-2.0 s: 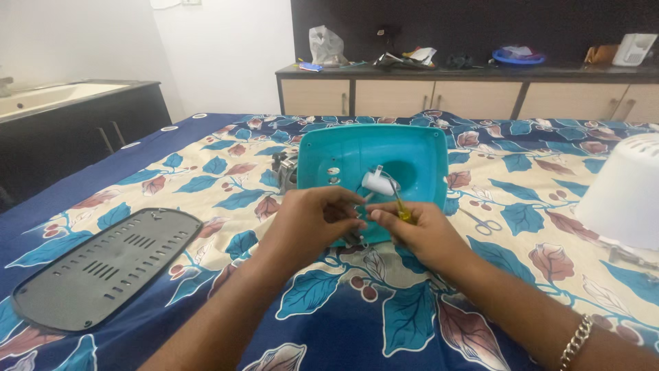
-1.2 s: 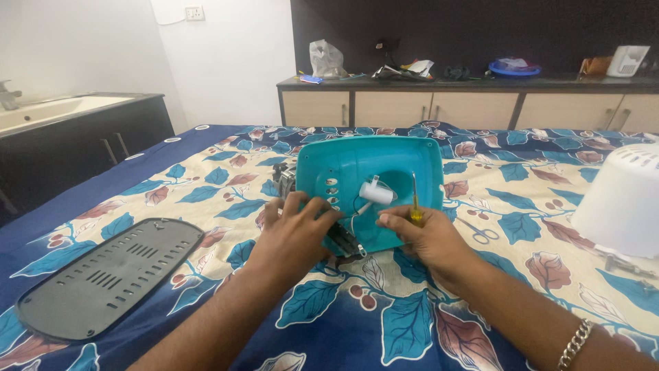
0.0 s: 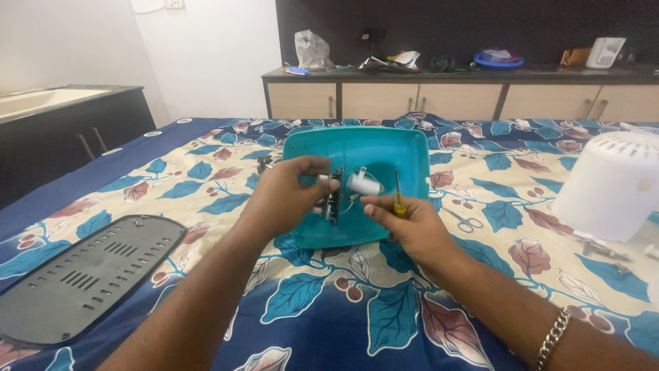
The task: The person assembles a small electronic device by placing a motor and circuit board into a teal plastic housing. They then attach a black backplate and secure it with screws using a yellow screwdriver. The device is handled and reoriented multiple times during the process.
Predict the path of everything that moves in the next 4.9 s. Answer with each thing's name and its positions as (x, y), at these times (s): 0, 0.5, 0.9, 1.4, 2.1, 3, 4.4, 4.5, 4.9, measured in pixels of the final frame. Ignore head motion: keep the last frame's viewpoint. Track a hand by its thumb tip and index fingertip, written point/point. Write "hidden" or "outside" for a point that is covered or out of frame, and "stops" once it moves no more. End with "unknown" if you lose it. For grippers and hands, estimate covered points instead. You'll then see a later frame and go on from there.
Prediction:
black switch block with white buttons: (332, 198) (346, 197) (327, 188) (336, 198) (328, 197) (325, 191) (321, 192) stops
yellow screwdriver: (399, 204) (403, 199) (401, 199) (396, 187) (358, 193) (354, 166) (364, 155) (356, 152) (344, 156)
left hand: (338, 185)/(331, 163) (341, 213)/(333, 175) (330, 203)/(319, 172) (331, 204)/(321, 163) (306, 184)/(286, 156) (332, 205)/(309, 170) (323, 189)/(294, 158) stops
right hand: (369, 211)/(362, 206) (376, 193)/(364, 205) (377, 197)/(389, 219) (362, 195)/(370, 196) (341, 196)/(356, 196) (330, 185)/(354, 172) (333, 172)/(336, 168) (329, 168)/(329, 163) (319, 170)/(318, 164)

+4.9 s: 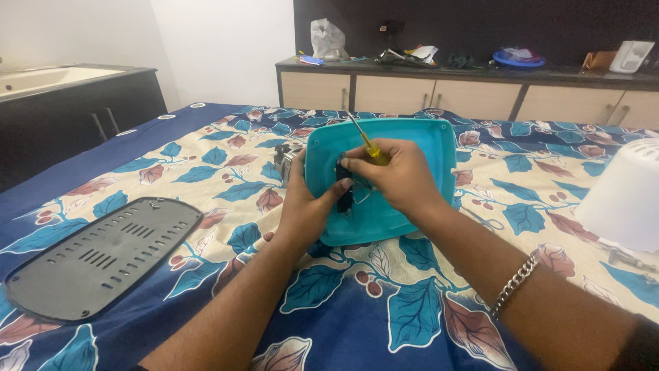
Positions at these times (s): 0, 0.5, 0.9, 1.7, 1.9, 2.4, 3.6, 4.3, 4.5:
yellow screwdriver: (373, 149) (364, 148) (362, 146) (367, 149) (369, 145) (372, 142) (379, 145) (393, 184) (396, 180)
left hand: (349, 183)/(319, 148) (347, 184)/(316, 147) (348, 184)/(318, 148) (350, 183)/(318, 148) (350, 184)/(318, 146) (350, 183)/(319, 147) (347, 168)/(340, 152) stops
right hand: (346, 162)/(344, 156) (343, 162)/(342, 157) (346, 157)/(348, 150) (349, 159)/(353, 156) (348, 159)/(355, 157) (349, 158)/(358, 153) (377, 154)/(380, 146) (380, 189)/(382, 175) (382, 186)/(378, 175)

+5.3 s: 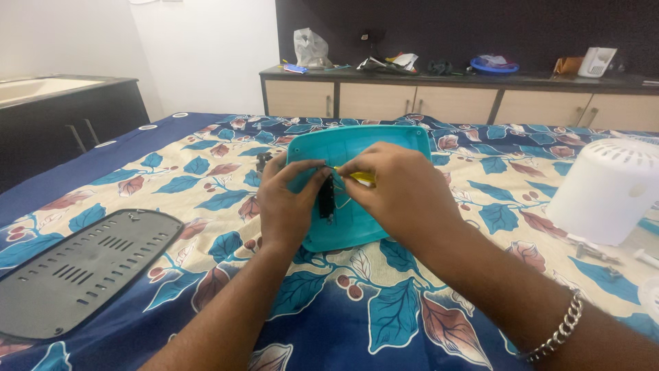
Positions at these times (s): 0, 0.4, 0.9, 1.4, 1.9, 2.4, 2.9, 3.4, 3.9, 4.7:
yellow screwdriver: (358, 177) (336, 179) (333, 177) (331, 175) (328, 173) hidden hidden hidden hidden hidden
left hand: (326, 173)/(320, 163) (319, 178)/(316, 163) (318, 175)/(314, 162) (313, 176)/(316, 158) (315, 182)/(314, 157) (321, 173)/(314, 161) (321, 174)/(314, 160) (319, 176)/(314, 158) (321, 174)/(315, 161) (326, 173)/(319, 161)
right hand: (348, 185)/(348, 175) (321, 193)/(326, 170) (328, 186)/(305, 169) (327, 185)/(305, 177) (329, 195)/(307, 186) (340, 187)/(321, 162) (339, 187)/(315, 170) (337, 190)/(312, 182) (337, 182)/(318, 172) (352, 184)/(324, 169)

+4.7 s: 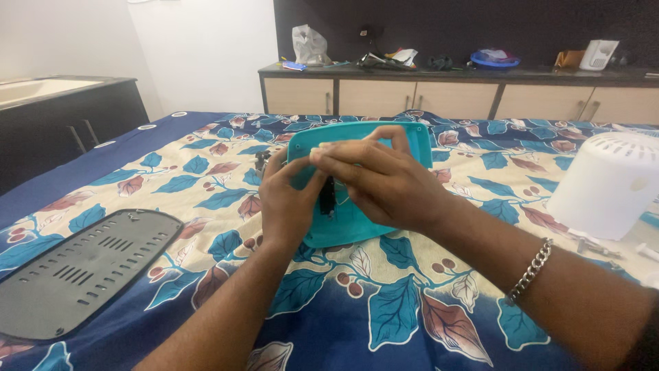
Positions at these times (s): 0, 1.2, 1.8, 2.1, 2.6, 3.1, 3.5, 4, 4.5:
right hand: (350, 181)/(322, 165) (340, 178)/(316, 182) (332, 184)/(315, 161) (329, 181)/(317, 169) (334, 178)/(313, 158) (330, 190)/(321, 180) (342, 186)/(325, 175) (337, 179)/(328, 168) (330, 190)/(335, 170)

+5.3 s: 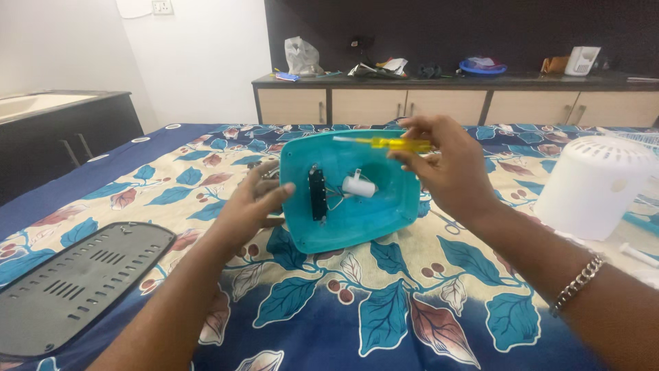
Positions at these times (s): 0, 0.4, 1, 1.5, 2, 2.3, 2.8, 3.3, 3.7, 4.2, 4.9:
teal plastic housing: (349, 190) (365, 188) (375, 192) (361, 188) (369, 192) (365, 197) (367, 197) (367, 197) (367, 197) (361, 194) (378, 184)
yellow screwdriver: (396, 144) (450, 149) (462, 189) (445, 198) (486, 165) (494, 190) (501, 226) stops
metal electric motor: (268, 173) (268, 173) (268, 173) (268, 173) (268, 173) (268, 173) (268, 173) (275, 189) (276, 187) (277, 187) (260, 168)
left hand: (285, 186)/(272, 165) (320, 204)/(304, 173) (344, 226)/(282, 147) (323, 212)/(281, 140) (333, 212)/(296, 155) (322, 179)/(297, 152) (276, 168)/(263, 149) (261, 178)/(246, 182) (266, 157)/(273, 188) (293, 169)/(291, 181) (266, 170)/(256, 168)
right hand: (396, 155)/(406, 128) (459, 152)/(442, 171) (443, 194)/(441, 198) (425, 215)/(431, 204) (480, 173)/(468, 186) (484, 197)/(488, 184) (465, 168)/(468, 153) (487, 48)/(490, 1) (473, 33)/outside (390, 157)/(431, 142) (399, 87)/(403, 108)

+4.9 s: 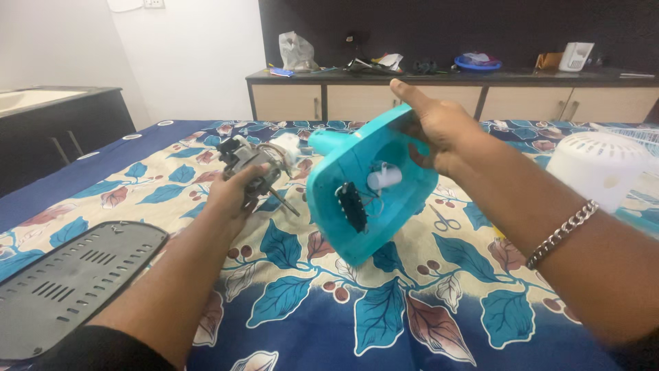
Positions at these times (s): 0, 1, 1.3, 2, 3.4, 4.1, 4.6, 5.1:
teal plastic housing: (375, 185) (369, 185) (362, 193) (368, 198) (338, 196) stops
metal electric motor: (254, 168) (261, 184) (270, 181) (254, 182) stops
black vented backplate: (70, 280) (70, 280) (70, 280) (70, 280) (77, 291) (106, 267) (336, 308) (435, 308)
left hand: (262, 170)/(251, 168) (268, 171)/(265, 181) (284, 165)/(279, 174) (325, 208)/(304, 173) (47, 259)/(26, 267) (93, 211)/(106, 212) (320, 236)/(319, 233) (396, 245)/(398, 240)
right hand: (397, 86)/(401, 107) (398, 77)/(400, 96) (407, 108)/(420, 121) (417, 196)/(425, 179) (321, 220)/(329, 225) (398, 222)/(401, 230) (455, 231)/(452, 236) (453, 268)/(449, 242)

